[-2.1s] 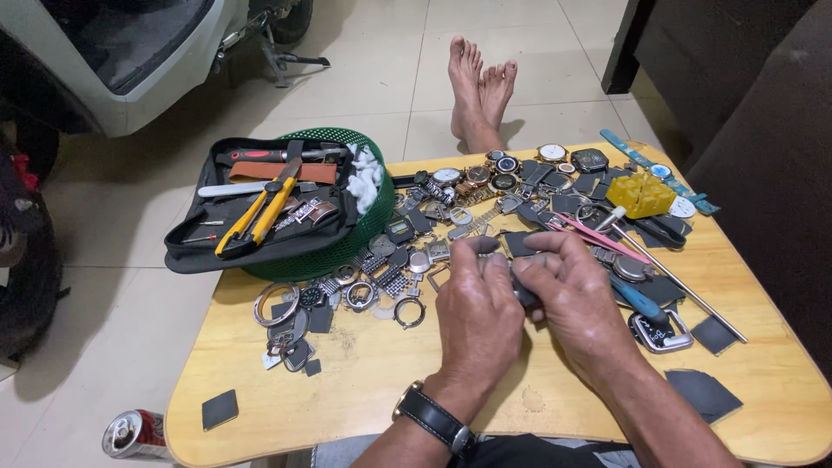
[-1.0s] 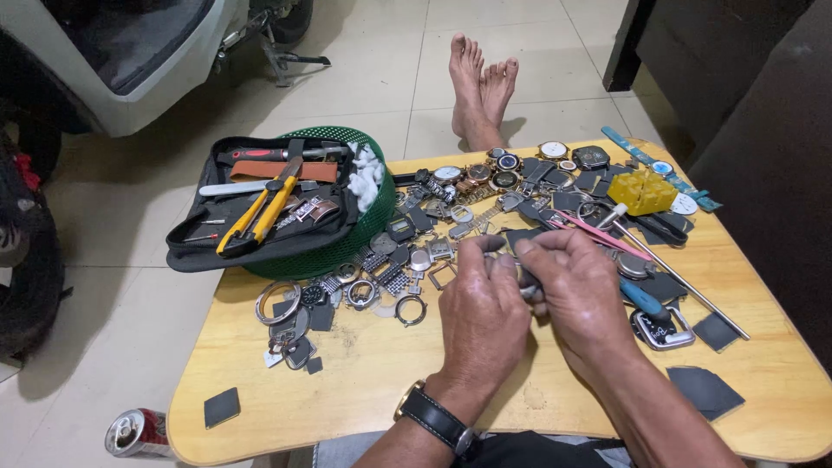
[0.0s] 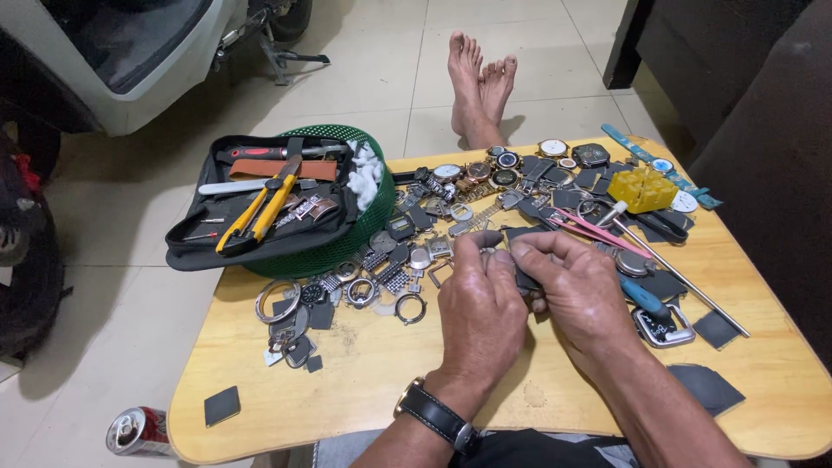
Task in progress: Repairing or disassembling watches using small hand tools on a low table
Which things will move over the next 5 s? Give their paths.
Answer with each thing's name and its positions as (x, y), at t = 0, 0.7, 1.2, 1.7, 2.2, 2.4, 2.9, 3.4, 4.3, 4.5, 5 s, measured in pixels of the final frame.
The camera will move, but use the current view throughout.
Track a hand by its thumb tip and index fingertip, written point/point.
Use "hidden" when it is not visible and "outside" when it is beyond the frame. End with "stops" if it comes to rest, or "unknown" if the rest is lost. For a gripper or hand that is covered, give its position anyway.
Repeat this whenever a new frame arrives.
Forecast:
round silver watch case: (519, 274) (515, 272) (525, 277) (512, 272) (521, 277) (516, 273) (524, 276) (521, 275) (521, 273) (535, 283) (541, 272)
left hand: (490, 253)/(496, 236) (484, 251)/(487, 235) (496, 257)/(502, 240) (477, 251)/(483, 235) (492, 256)/(502, 244) (488, 253)/(496, 240) (503, 257)/(501, 242) (498, 254)/(498, 241) (502, 251)/(498, 238) (520, 259)/(518, 244) (524, 262)/(521, 245)
right hand: (514, 250)/(513, 243) (516, 249)/(527, 238) (525, 238)/(538, 231) (508, 254)/(515, 249) (516, 245)/(525, 237) (512, 242)/(517, 236) (526, 246)/(532, 241) (523, 250)/(531, 239) (516, 244)/(524, 237) (525, 239)/(528, 235) (540, 225)/(551, 222)

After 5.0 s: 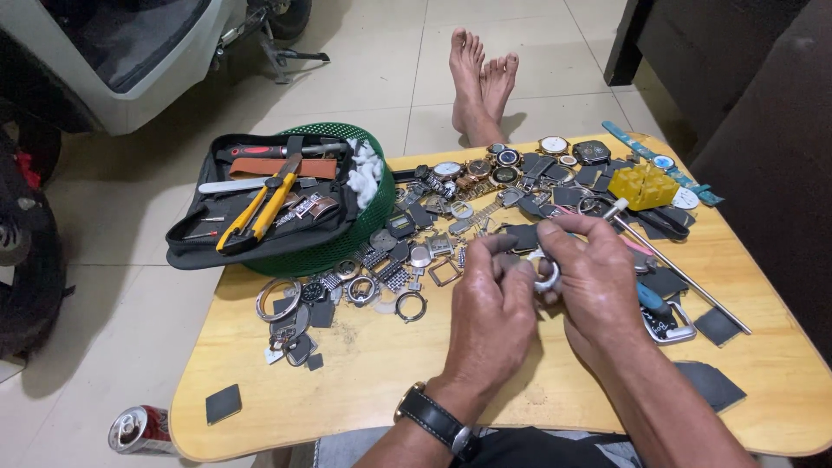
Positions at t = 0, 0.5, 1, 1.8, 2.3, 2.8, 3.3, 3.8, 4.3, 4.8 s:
round silver watch case: (541, 270) (533, 274) (529, 272) (533, 270) (519, 270) (518, 266) (523, 267) (516, 262) (533, 269) (527, 272)
small dark sandpaper piece: (537, 274) (535, 271) (531, 269) (539, 266) (528, 276) (525, 279) (540, 263) (525, 278) (546, 260) (534, 278)
left hand: (524, 261)/(520, 244) (516, 256)/(510, 242) (510, 256)/(506, 241) (513, 256)/(511, 235) (497, 255)/(493, 231) (500, 257)/(509, 247) (515, 262)/(512, 255) (497, 253)/(504, 247) (521, 263)/(529, 259) (512, 258)/(518, 264)
right hand: (540, 224)/(551, 221) (525, 239)/(532, 232) (523, 241)/(528, 230) (531, 236)/(541, 227) (520, 244)/(532, 230) (518, 246)/(528, 231) (538, 228)/(550, 223) (523, 246)/(540, 225) (539, 226)/(553, 222) (527, 245)/(539, 226)

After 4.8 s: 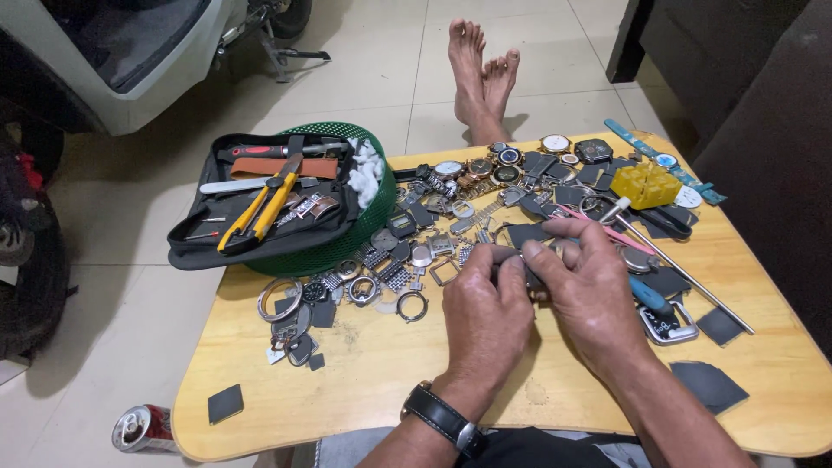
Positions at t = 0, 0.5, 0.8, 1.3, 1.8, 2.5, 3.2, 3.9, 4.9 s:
small dark sandpaper piece: (534, 278) hidden hidden hidden hidden hidden hidden (543, 260) (536, 284)
left hand: (513, 258)/(519, 264) (516, 263)/(520, 265) (514, 263)/(515, 265) (516, 262)/(517, 263) (527, 266)/(529, 270) (525, 265)/(527, 266) (523, 263)/(523, 266) (508, 256)/(517, 256) (503, 251)/(511, 247)
right hand: (527, 245)/(539, 226) (538, 233)/(546, 225) (536, 233)/(549, 225) (529, 240)/(542, 233) (535, 232)/(546, 227) (540, 230)/(551, 225) (536, 234)/(539, 228) (539, 231)/(549, 219) (534, 247)/(549, 229)

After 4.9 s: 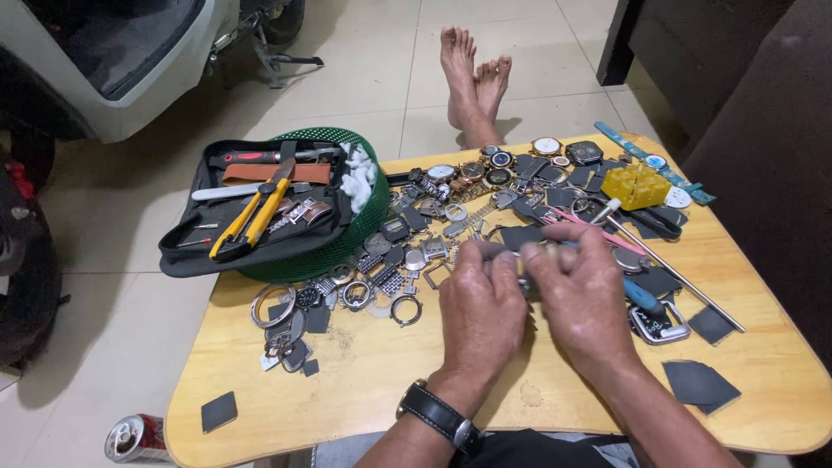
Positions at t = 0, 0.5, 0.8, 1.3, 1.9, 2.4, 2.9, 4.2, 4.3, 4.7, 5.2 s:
round silver watch case: (523, 272) (519, 267) (528, 268) (515, 259) (514, 258) (522, 261) (524, 264) (521, 257) (527, 261) (505, 256) (507, 260)
small dark sandpaper piece: (532, 286) (538, 270) (542, 261) (536, 266) (536, 260) (545, 259) (548, 262) (545, 257) (548, 261) (530, 261) (524, 265)
left hand: (499, 254)/(506, 250) (498, 252)/(501, 245) (508, 254)/(519, 255) (500, 248)/(503, 257) (502, 248)/(503, 257) (504, 247)/(510, 251) (502, 248)/(508, 254) (508, 250)/(518, 246) (515, 251)/(525, 246) (491, 247)/(500, 243) (491, 246)/(498, 263)
right hand: (529, 250)/(544, 231) (530, 245)/(544, 226) (544, 236)/(554, 228) (531, 243)/(544, 229) (533, 242)/(540, 234) (539, 247)/(549, 232) (534, 251)/(548, 231) (541, 246)/(546, 236) (542, 248)/(545, 239) (531, 249)/(537, 236) (522, 253)/(534, 234)

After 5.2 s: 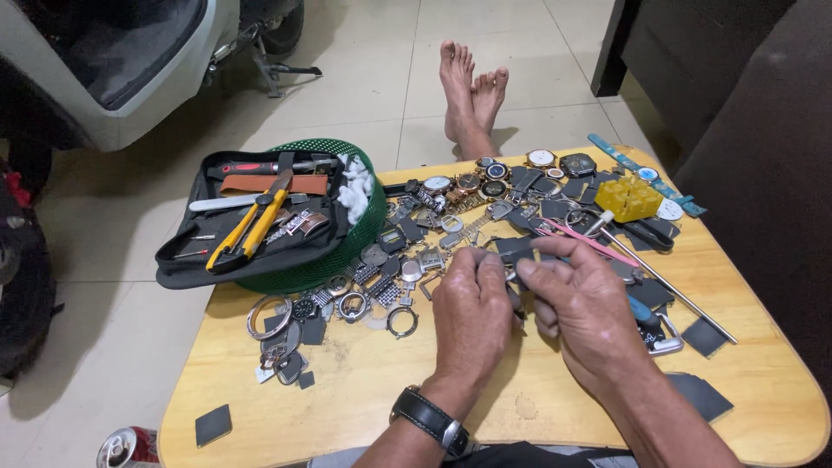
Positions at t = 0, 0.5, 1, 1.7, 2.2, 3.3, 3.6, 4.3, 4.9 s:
round silver watch case: (507, 272) (521, 276) (528, 277) (519, 275) (522, 277) (507, 271) (514, 277) stops
small dark sandpaper piece: (524, 277) (533, 266) (535, 259) (524, 268) (539, 263) (517, 281) (520, 283) (538, 272) (532, 293)
left hand: (492, 258)/(498, 274) (509, 263)/(516, 275) (506, 257)/(524, 274) (488, 250)/(496, 270) (500, 259)/(505, 284) (488, 258)/(494, 267) (496, 262)/(501, 271) (494, 267)/(504, 267) (499, 269)/(512, 262)
right hand: (522, 265)/(534, 246) (531, 251)/(543, 240) (538, 242)/(534, 244) (529, 259)/(541, 240) (543, 244)/(554, 251) (511, 260)/(524, 243) (520, 265)/(518, 243) (538, 250)/(550, 236) (527, 261)/(545, 236)

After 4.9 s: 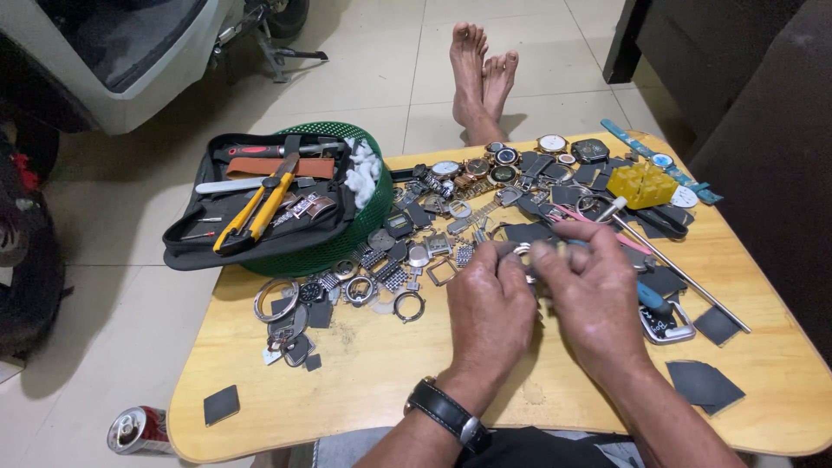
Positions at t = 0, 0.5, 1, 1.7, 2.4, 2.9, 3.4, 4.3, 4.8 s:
right hand: (535, 248)/(554, 223) (530, 250)/(547, 224) (537, 245)/(553, 229) (537, 248)/(553, 222) (537, 244)/(548, 226) (535, 248)/(547, 228) (545, 243)/(559, 223) (548, 230)/(559, 217) (534, 240)/(548, 220)

